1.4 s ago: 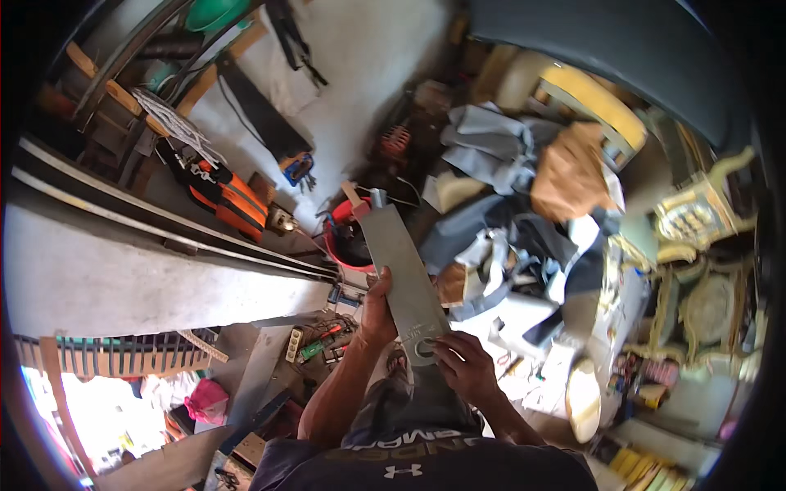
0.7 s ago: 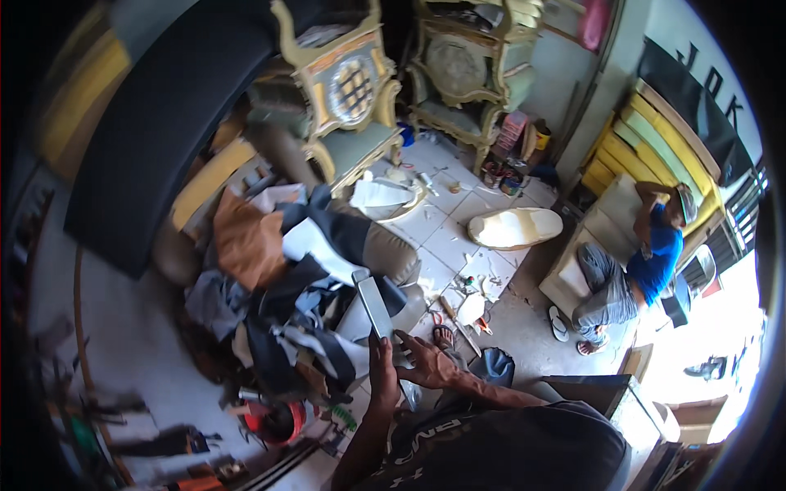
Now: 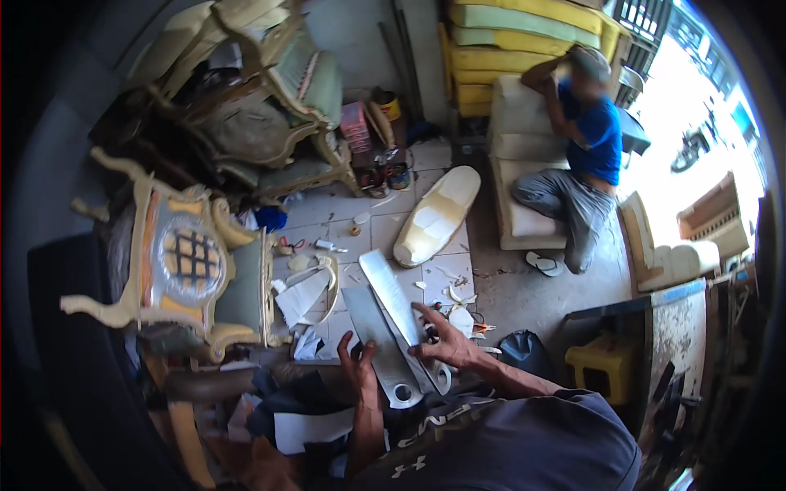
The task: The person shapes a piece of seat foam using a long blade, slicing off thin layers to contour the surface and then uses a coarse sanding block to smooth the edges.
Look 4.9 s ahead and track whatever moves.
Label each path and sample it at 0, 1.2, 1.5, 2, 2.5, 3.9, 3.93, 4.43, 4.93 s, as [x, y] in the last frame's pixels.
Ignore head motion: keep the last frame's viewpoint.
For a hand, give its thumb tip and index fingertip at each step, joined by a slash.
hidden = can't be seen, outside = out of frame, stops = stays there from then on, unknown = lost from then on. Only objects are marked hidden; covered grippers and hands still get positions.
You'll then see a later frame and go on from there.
wide steel blade with a round hole: [378, 346] [462, 353] [463, 355] [437, 282] [438, 244] [421, 262] [414, 267] [424, 253] [442, 234]
long steel blade with a narrow tang: [403, 317] [447, 352] [461, 345] [458, 352] stops
cream and white seat foam: [437, 216] [445, 221] [439, 217] [408, 254] [400, 262] [398, 259] [397, 258] [393, 254] hidden
left hand: [371, 344]/[349, 332] [422, 252]/[428, 243] [427, 250]/[435, 234] [383, 296]/[393, 280] [417, 243]/[422, 231] stops
right hand: [412, 352]/[416, 303] [448, 354]/[461, 362] [447, 349]/[458, 358] [440, 280]/[438, 280] [438, 242]/[442, 238] [426, 253]/[428, 252] [422, 256]/[425, 254] [419, 258]/[425, 255] [433, 240]/[438, 237]

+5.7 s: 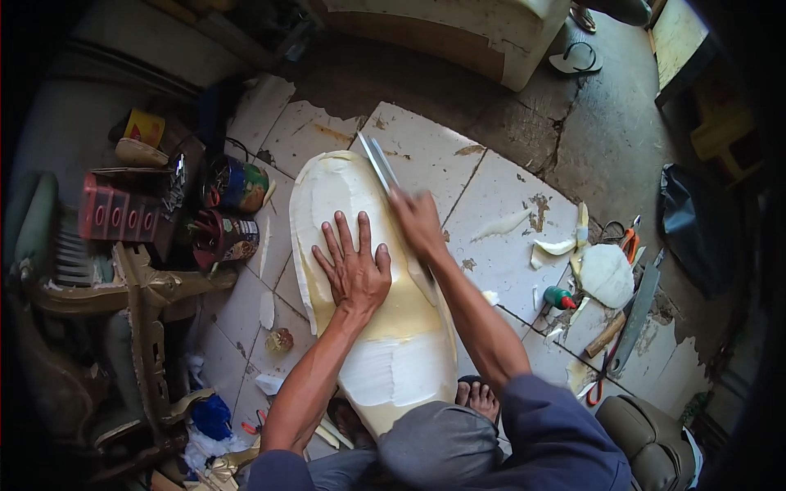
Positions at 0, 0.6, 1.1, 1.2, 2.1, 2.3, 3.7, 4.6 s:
wide steel blade with a round hole: [391, 190] [415, 295] [402, 270] [383, 187] [384, 226] [417, 295] [471, 303] [425, 243]
cream and white seat foam: hidden [349, 299] [351, 299] [368, 293] [351, 299] [348, 300] [365, 309] [365, 309]
right hand: [395, 197]/[401, 195] [405, 296]/[405, 277] [401, 276]/[404, 258] [391, 225]/[394, 210] [399, 239]/[402, 226] [410, 306]/[412, 286] [471, 308]/[467, 296] [422, 236]/[417, 244]

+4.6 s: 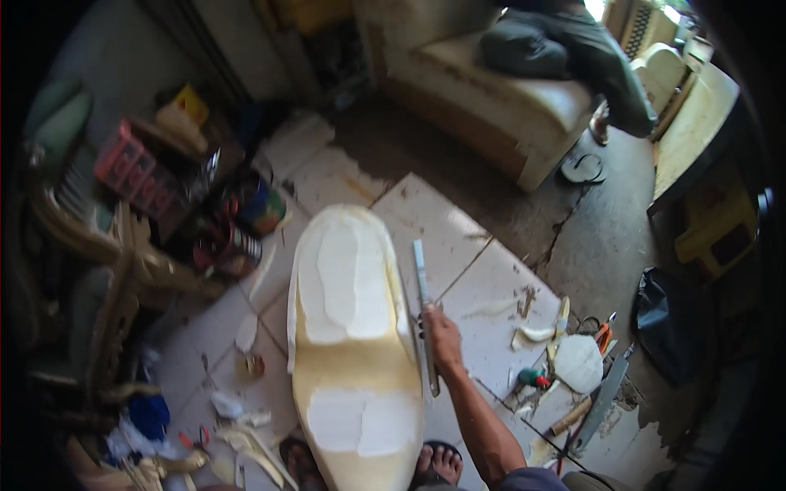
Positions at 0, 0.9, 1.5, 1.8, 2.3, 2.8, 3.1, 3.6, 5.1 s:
wide steel blade with a round hole: [425, 313] [397, 293] [388, 301] [390, 254] [389, 281] [410, 360] [387, 270] [404, 336] [380, 241]
cream and white seat foam: [355, 354] [346, 333] [345, 337] [355, 333] [347, 342] stops
left hand: [190, 438]/[162, 388] [374, 326]/[369, 292] stops
right hand: [425, 305]/[417, 312] [398, 308]/[402, 302] [395, 313]/[398, 305] [392, 285]/[394, 287] [398, 321]/[399, 320] [403, 354]/[405, 338] [395, 292]/[398, 284] [399, 341]/[401, 328] [387, 261]/[389, 265]

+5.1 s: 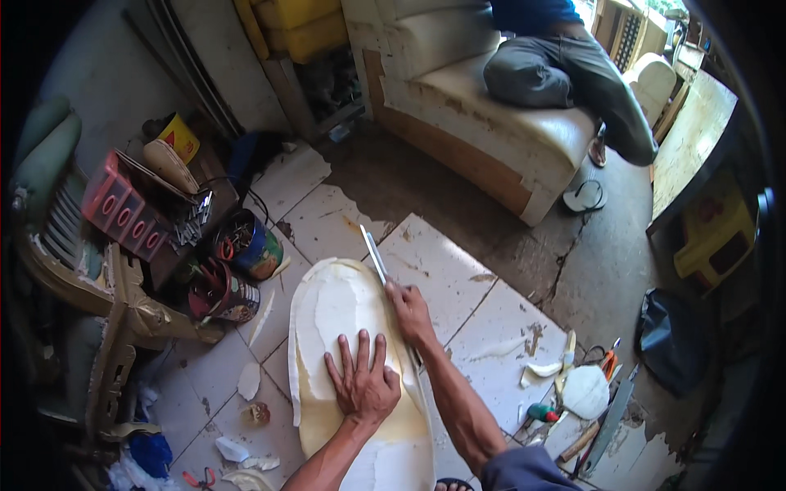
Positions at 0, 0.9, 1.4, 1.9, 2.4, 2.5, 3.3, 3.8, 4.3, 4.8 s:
wide steel blade with a round hole: [384, 282] [390, 318] [425, 399] [414, 388] [390, 294] [375, 301] [388, 257] [422, 297] [460, 319] [489, 342]
left hand: [384, 371]/[378, 339] [382, 373]/[377, 341] [386, 367]/[379, 335] [383, 368]/[378, 337] [384, 369]/[378, 336] [388, 366]/[383, 334] [378, 368]/[374, 335] [373, 364]/[369, 334] [370, 363]/[365, 333] [361, 367]/[355, 340]
right hand: [393, 304]/[394, 306] [400, 336]/[401, 337] [424, 394]/[418, 385] [418, 380]/[415, 373] [398, 318]/[404, 322] [394, 316]/[399, 319] [396, 254]/[387, 268] [432, 322]/[436, 312] [441, 391]/[458, 351] [353, 264]/[371, 242]

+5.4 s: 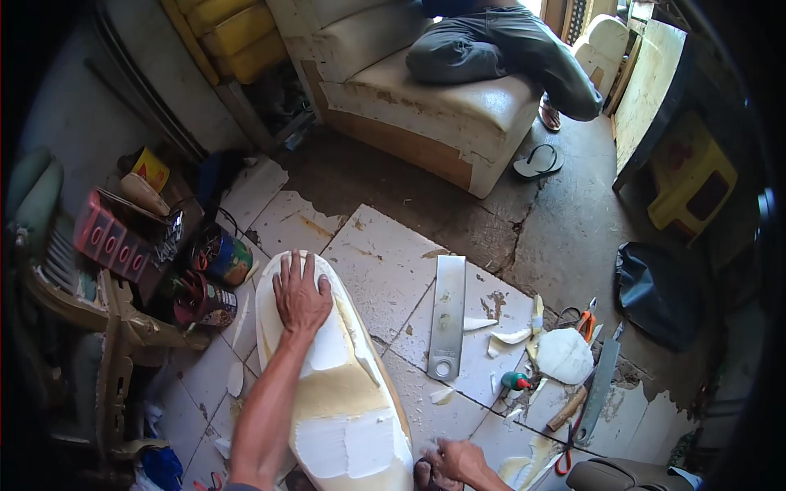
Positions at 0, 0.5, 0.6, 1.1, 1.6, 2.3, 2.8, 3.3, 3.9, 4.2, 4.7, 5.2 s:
wide steel blade with a round hole: [447, 317] [447, 317] [447, 317] [446, 309] [445, 310] [396, 337] [437, 379] [403, 383] [418, 393] [417, 392] [381, 315] [414, 386]
cream and white seat foam: [333, 378] [336, 383] [327, 380] [336, 378] [336, 378] [334, 376] [326, 417] [307, 422] [318, 421] [312, 416] stops
small amber glass cup: [245, 408] [245, 408] [246, 408] [247, 405] [220, 419] [211, 429] stops
left hand: [334, 299]/[324, 278] [334, 458]/[336, 442] [269, 424]/[255, 402] [260, 417]/[229, 398] [230, 414]/[220, 418] [299, 383]/[275, 359] [280, 387]/[265, 367] [366, 367]/[347, 335] [378, 363]/[359, 329] [372, 357]/[354, 325] stops
right hand: [425, 452]/[439, 446] [319, 377]/[313, 340] [331, 379]/[327, 346] [435, 353]/[456, 326] [446, 351]/[467, 317] [388, 371]/[407, 346] [414, 418]/[422, 393] [422, 434]/[413, 394] [433, 405]/[418, 369] [443, 424]/[428, 389] [428, 379]/[411, 341] [437, 408]/[419, 376]

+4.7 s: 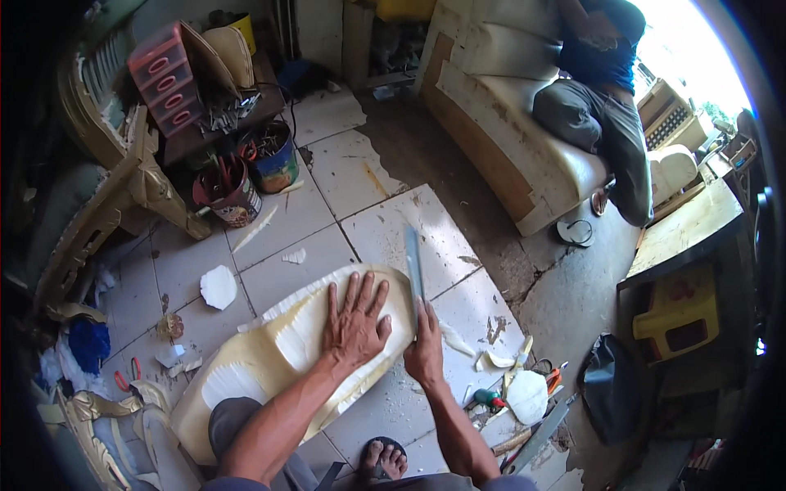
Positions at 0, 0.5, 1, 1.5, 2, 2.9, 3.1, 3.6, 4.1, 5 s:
wide steel blade with a round hole: [415, 288] [417, 366] [422, 295] [424, 316] [423, 335] [424, 319] [424, 286] [431, 312] [437, 324] [417, 320]
left hand: [387, 321]/[386, 283] [384, 319]/[380, 280] [393, 317]/[389, 280] [388, 317]/[384, 280] [386, 315]/[381, 277] [388, 313]/[380, 276] [392, 314]/[386, 276] [394, 309]/[387, 271] [391, 306]/[382, 268] [384, 310]/[379, 271]
right hand: [415, 364]/[420, 323] [412, 395]/[414, 359] [423, 368]/[425, 330] [423, 375]/[422, 336] [412, 387]/[415, 348] [414, 383]/[419, 345] [422, 358]/[425, 319] [429, 370]/[430, 334] [423, 365]/[426, 328] [412, 377]/[417, 338]

